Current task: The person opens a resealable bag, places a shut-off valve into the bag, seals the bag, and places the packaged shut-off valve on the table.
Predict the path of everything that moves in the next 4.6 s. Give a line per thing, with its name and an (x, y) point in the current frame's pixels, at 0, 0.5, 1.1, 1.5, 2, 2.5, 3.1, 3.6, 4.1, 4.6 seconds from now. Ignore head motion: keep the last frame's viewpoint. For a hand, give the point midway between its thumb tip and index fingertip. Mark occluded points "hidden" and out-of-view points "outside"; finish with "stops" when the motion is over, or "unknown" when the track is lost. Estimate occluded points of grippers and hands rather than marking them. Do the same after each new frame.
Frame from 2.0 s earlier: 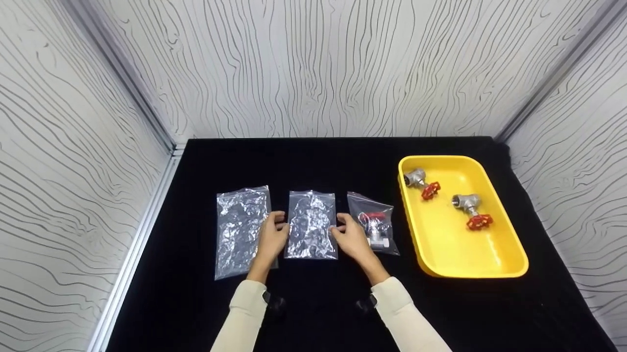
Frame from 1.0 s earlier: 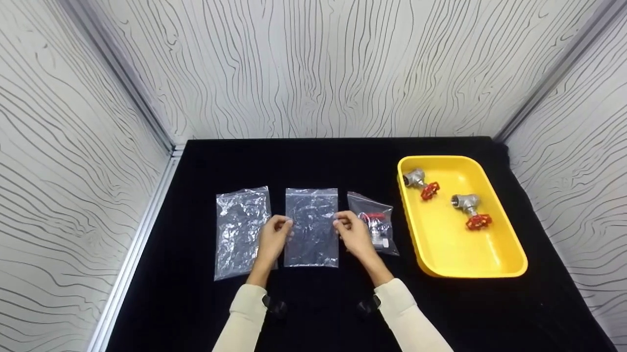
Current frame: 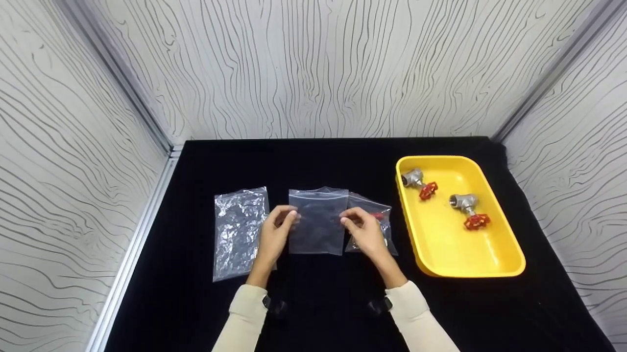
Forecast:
left hand: (304, 219) (306, 219) (307, 217) (310, 218) (326, 217) (331, 216) (335, 219) (335, 226) (336, 233) (330, 234)

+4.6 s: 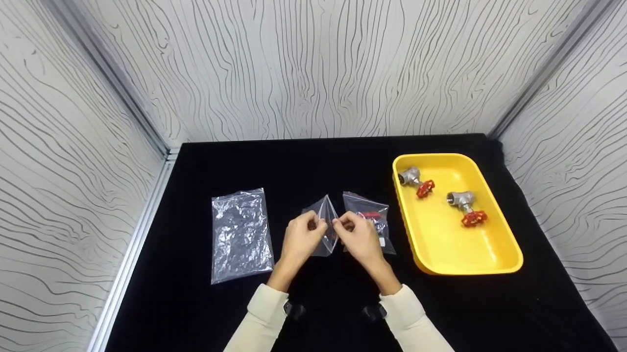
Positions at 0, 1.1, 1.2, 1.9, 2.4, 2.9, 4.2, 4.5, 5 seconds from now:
left hand: (327, 234) (314, 231) (314, 229) (330, 239) (330, 246) stops
right hand: (343, 233) (357, 231) (357, 231) (353, 234) (356, 232) (356, 232) (384, 203) (394, 195) (411, 188)

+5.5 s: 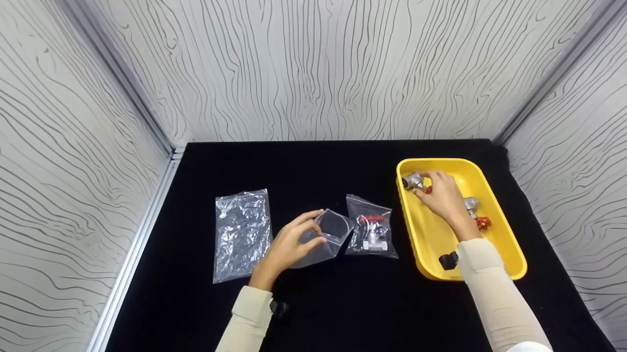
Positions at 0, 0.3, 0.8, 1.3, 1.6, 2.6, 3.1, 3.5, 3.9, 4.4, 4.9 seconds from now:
right hand: (424, 191) (427, 191) (430, 193) (428, 197) (425, 202) (428, 205) (431, 205) (432, 206) (435, 206) (442, 205) (443, 204)

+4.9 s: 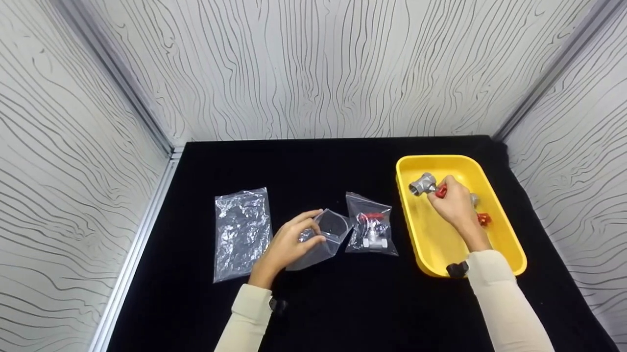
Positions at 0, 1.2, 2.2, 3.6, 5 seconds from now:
metal shut-off valve with red handwheel: (429, 187) (417, 189) (400, 195) (368, 208) (350, 227)
right hand: (443, 201) (431, 202) (415, 208) (385, 222) (366, 239)

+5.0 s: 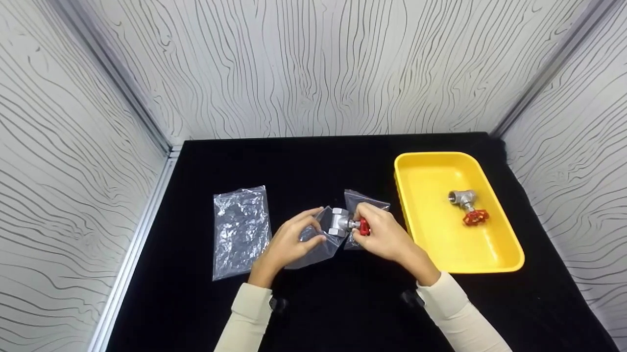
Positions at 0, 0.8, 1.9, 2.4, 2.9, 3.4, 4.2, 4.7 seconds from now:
metal shut-off valve with red handwheel: (349, 224) (345, 230) (339, 239) (338, 240) (333, 244) stops
left hand: (329, 244) (332, 246) (340, 259) (340, 260) (338, 263) (338, 264) (334, 261) (340, 239)
right hand: (365, 236) (362, 241) (347, 250) (345, 252) (342, 254) (347, 251) (343, 256) (347, 256)

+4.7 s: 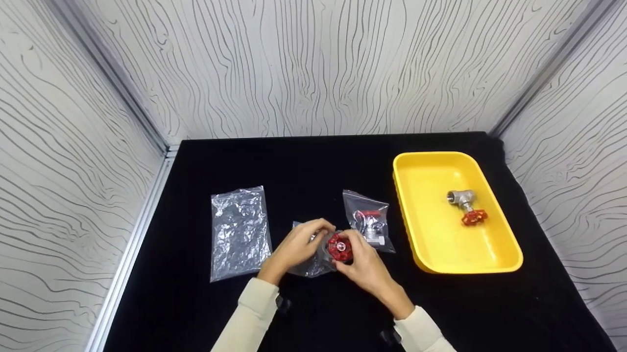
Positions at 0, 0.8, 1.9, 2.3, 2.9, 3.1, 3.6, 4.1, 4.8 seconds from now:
clear resealable plastic bag: (315, 252) (317, 260) (316, 267) (317, 264) (319, 241) (321, 237) (325, 241) (324, 243) (317, 246)
metal shut-off valve with red handwheel: (334, 248) (334, 251) (325, 250) (324, 257) (322, 246) (323, 244) (326, 248) (326, 249) (322, 252)
left hand: (339, 240) (343, 242) (321, 245) (317, 243) (312, 236) (312, 234) (312, 236) stops
right hand: (345, 257) (347, 257) (346, 261) (349, 254) (351, 241) (352, 235) (349, 240) (345, 241) (315, 236)

